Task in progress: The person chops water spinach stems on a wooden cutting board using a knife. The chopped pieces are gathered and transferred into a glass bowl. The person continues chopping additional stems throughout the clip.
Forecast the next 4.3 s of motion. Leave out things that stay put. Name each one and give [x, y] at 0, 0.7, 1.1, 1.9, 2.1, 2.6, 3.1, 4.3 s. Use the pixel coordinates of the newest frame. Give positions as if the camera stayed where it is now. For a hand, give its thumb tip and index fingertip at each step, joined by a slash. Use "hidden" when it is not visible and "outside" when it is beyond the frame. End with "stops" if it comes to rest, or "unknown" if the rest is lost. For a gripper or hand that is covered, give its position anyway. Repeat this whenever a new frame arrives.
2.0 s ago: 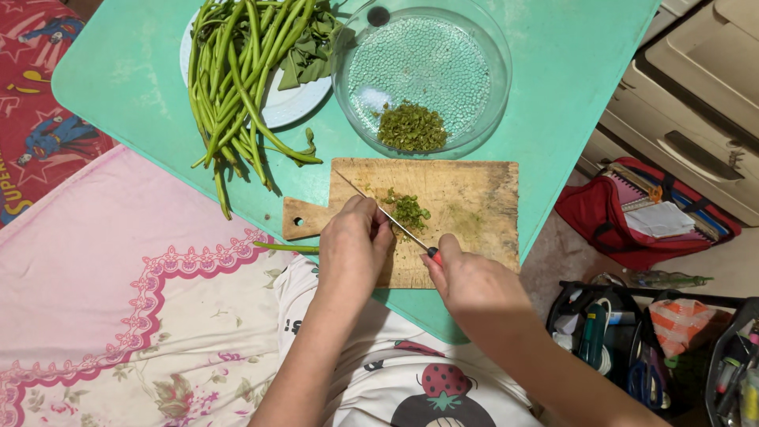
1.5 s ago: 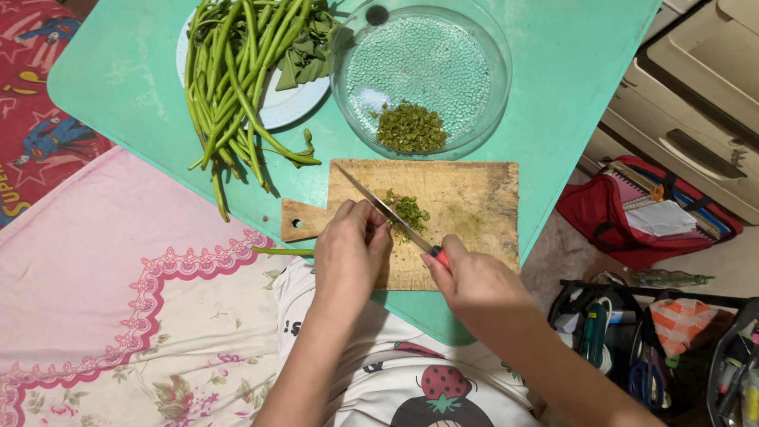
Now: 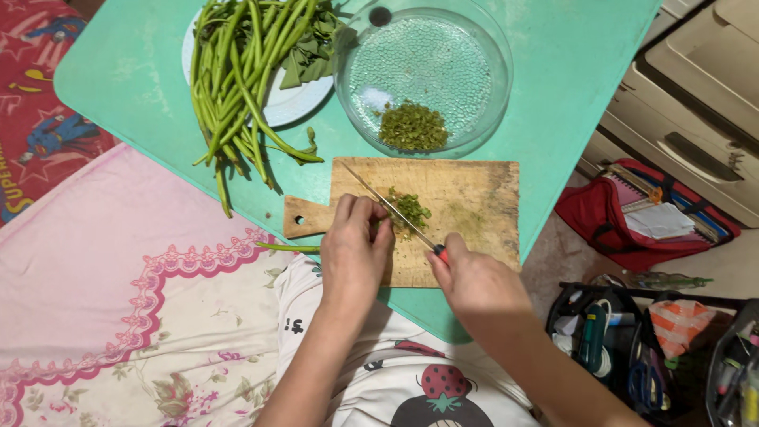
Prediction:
kitchen knife with red and black handle: [419, 232] [424, 236] [429, 241] [430, 243] [430, 237] [434, 251] [438, 246] [444, 231]
left hand: [386, 224]/[378, 218] [389, 231]/[386, 219] [392, 223]/[384, 219] [391, 226]/[383, 224] [391, 226]/[381, 223] [389, 227]/[384, 223] [384, 227]/[379, 225] [453, 285]/[444, 229]
right hand: [429, 257]/[454, 262] [442, 261]/[459, 268] [446, 264]/[466, 272] [441, 269]/[467, 276] [446, 258]/[465, 264] [447, 277]/[471, 281] [450, 273]/[475, 273] [481, 249]/[477, 290]

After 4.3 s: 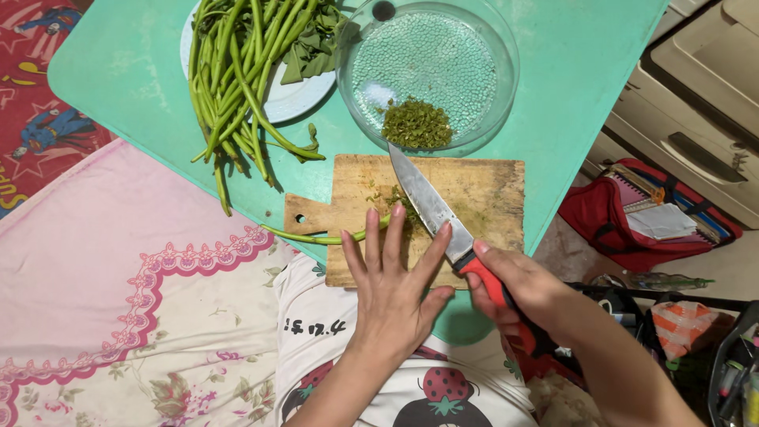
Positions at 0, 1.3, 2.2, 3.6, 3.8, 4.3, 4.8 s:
kitchen knife with red and black handle: [449, 230] [480, 240] [548, 247] [485, 229] [484, 226] [486, 239] [462, 250]
single water spinach stem: [330, 241] [320, 239] [320, 236] [316, 234] [315, 234] [316, 236] [309, 238]
left hand: [459, 285]/[450, 229] [446, 264]/[442, 210] [407, 221]/[407, 207] [407, 223]/[405, 200] [397, 204]/[393, 198] [393, 220]/[392, 206] [394, 226]/[388, 219]
right hand: [487, 249]/[483, 290] [494, 276]/[539, 254] [575, 280]/[617, 273] [503, 253]/[536, 265] [502, 246]/[529, 255] [513, 268]/[523, 285] [478, 295]/[484, 295]

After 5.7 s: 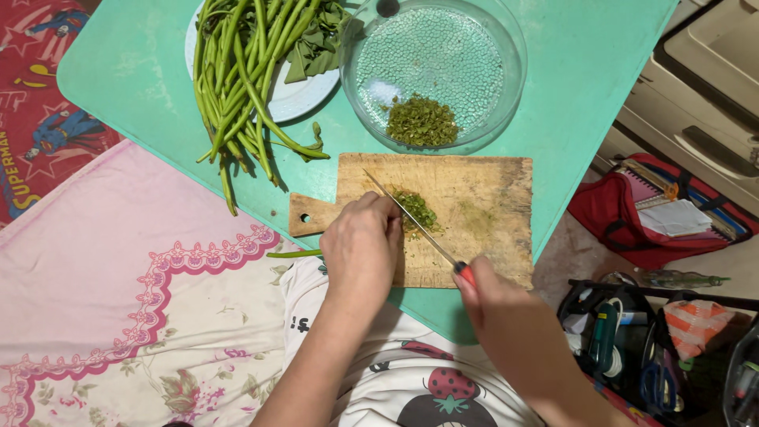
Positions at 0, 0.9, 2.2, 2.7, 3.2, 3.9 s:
kitchen knife with red and black handle: [439, 247] [445, 246] [439, 243] [437, 236] [430, 234] [435, 241]
right hand: [460, 284]/[480, 286] [465, 279]/[488, 283] [459, 280]/[483, 281] [455, 267]/[478, 270] [447, 264]/[469, 267] [453, 271]/[479, 275]

